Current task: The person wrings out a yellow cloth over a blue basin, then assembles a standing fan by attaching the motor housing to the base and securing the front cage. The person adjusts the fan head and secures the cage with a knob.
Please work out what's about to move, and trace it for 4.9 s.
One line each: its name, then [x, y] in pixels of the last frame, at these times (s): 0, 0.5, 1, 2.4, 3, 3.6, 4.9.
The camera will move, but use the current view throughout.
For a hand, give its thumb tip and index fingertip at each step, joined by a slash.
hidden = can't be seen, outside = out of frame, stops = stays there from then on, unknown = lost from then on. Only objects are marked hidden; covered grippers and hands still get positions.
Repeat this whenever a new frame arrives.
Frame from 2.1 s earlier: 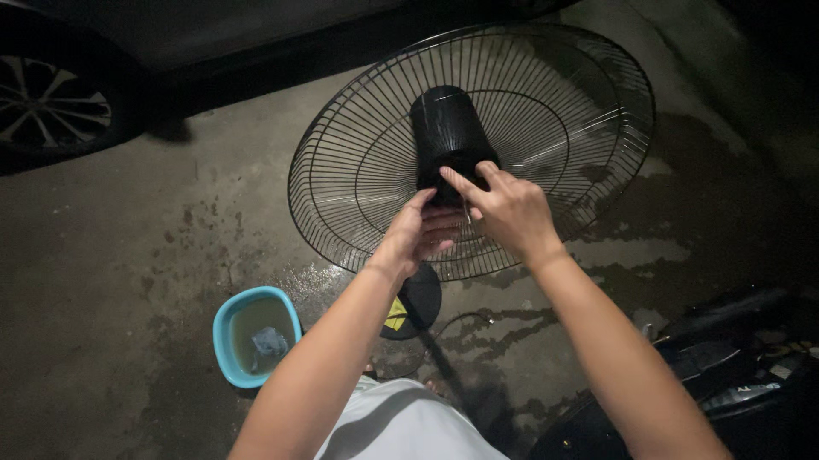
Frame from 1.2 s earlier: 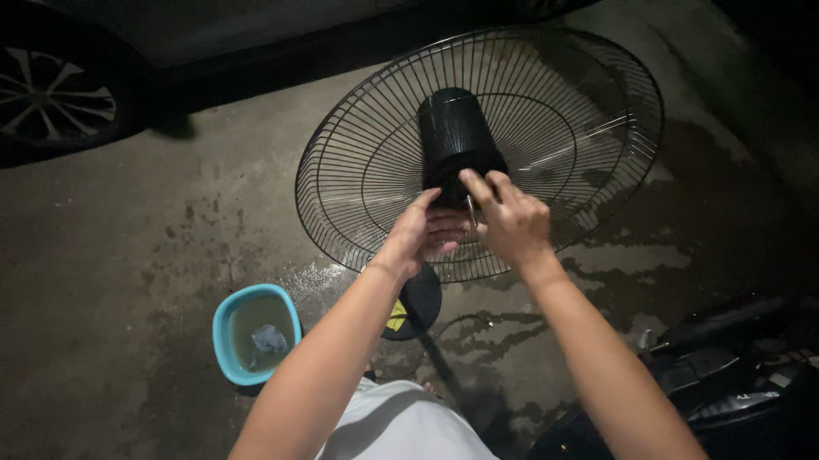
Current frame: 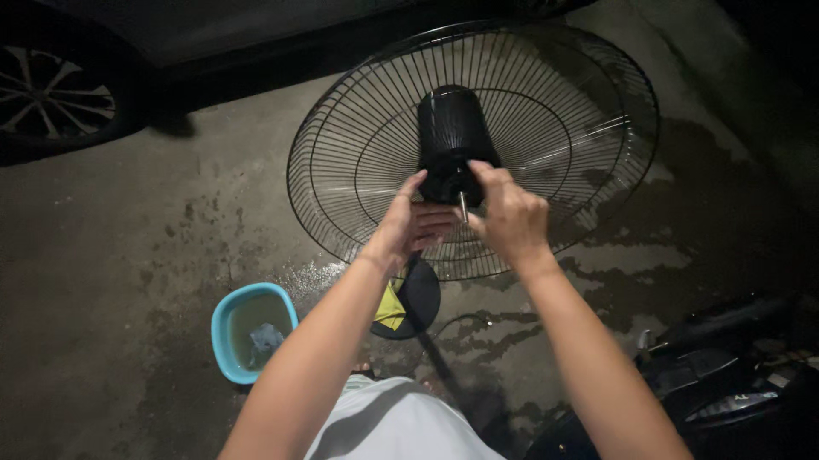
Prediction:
black wire fan cage: [472, 151] [468, 142] [465, 142] [465, 148] [470, 151] [466, 150] [466, 166]
right hand: [460, 211]/[479, 162] [437, 188]/[487, 156] [458, 193]/[459, 157] [446, 195]/[485, 157] [440, 183]/[485, 181] [474, 185]/[492, 173] [474, 178]/[452, 216]

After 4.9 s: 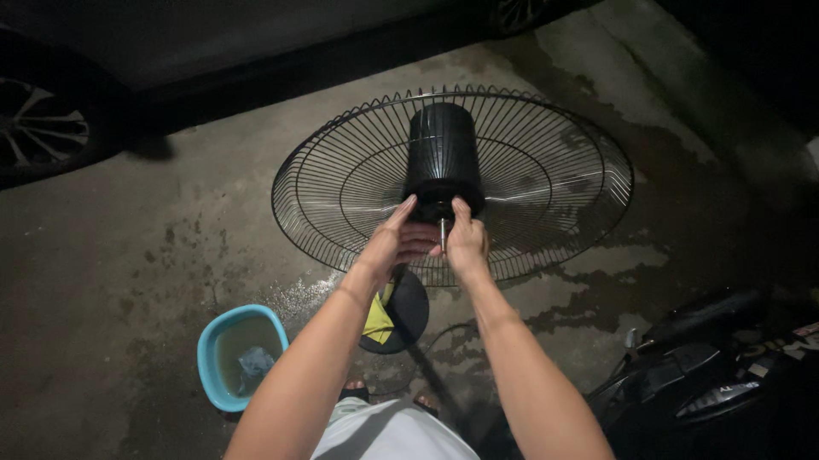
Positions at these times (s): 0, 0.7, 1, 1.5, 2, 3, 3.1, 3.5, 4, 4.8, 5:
black wire fan cage: [452, 187] [455, 183] [452, 181] [451, 176] [449, 174] [449, 170] [449, 170] [449, 167] [454, 160] stops
black plastic locking nut: [443, 211] [445, 208] [446, 206] [445, 201] [442, 196] [443, 193] [444, 194] [442, 194] [448, 192] stops
left hand: [409, 197]/[435, 228] [457, 190]/[466, 163] [502, 78]/[485, 47] [482, 43]/[436, 66] [490, 39]/[441, 66] [490, 34]/[441, 60] stops
right hand: [460, 197]/[441, 235] [472, 197]/[448, 198] [465, 192]/[438, 218] [463, 185]/[438, 209] [465, 184]/[435, 211] [471, 183]/[446, 202] [470, 183]/[444, 199] [469, 183]/[440, 203] [479, 189]/[438, 222] [474, 183]/[441, 207] [471, 185]/[439, 203]

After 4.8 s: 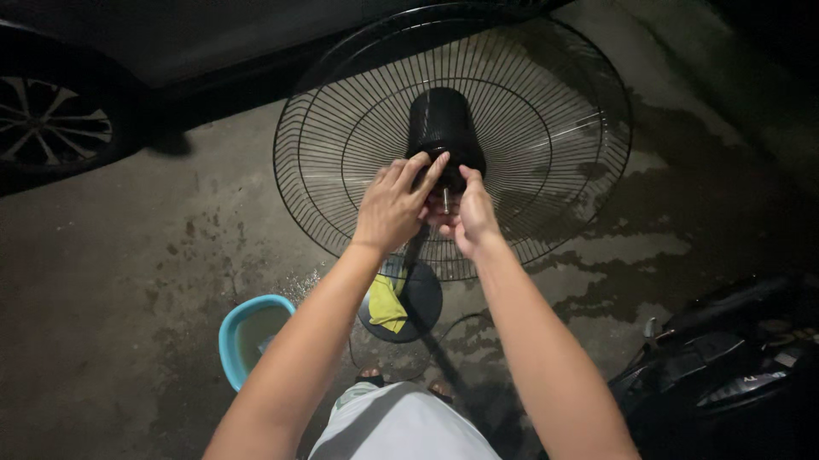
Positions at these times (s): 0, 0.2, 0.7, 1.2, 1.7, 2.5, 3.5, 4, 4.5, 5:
black wire fan cage: [452, 142] [449, 144] [449, 157] [446, 143] [445, 171] stops
left hand: [424, 210]/[444, 153] [423, 213]/[434, 154] [426, 215]/[421, 157] [416, 202]/[418, 159] [399, 237]/[388, 191] [396, 319]/[402, 295] [587, 333]/[593, 306] [650, 335]/[650, 306] [698, 340]/[700, 300] [708, 334]/[707, 303]
right hand: [468, 166]/[435, 191] [465, 167]/[433, 187] [464, 182]/[434, 186] [486, 205]/[461, 213] [473, 229]/[493, 198] [495, 302]/[494, 290] [641, 346]/[641, 343] [670, 359]/[668, 358] [745, 361]/[730, 358] outside

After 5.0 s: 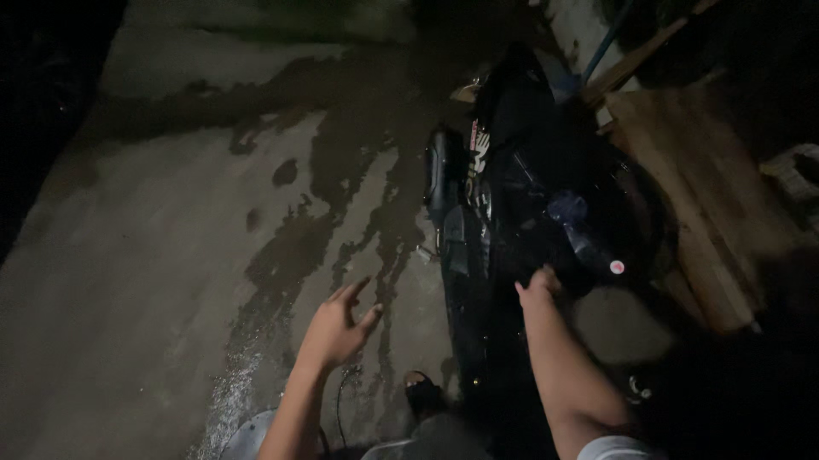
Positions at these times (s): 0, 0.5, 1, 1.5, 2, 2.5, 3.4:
clear plastic fan blade: [568, 208] [566, 219] [608, 147] [435, 223] outside outside outside
left hand: [381, 309]/[367, 275] [380, 314]/[369, 288] [375, 329]/[363, 298] [346, 354]/[323, 314] outside/[272, 435] outside outside
right hand: [539, 262]/[541, 266] [536, 262]/[551, 266] [562, 210]/[556, 204] [495, 274]/[493, 272] [472, 369]/[454, 391] [218, 452]/[212, 429] outside/[82, 455]

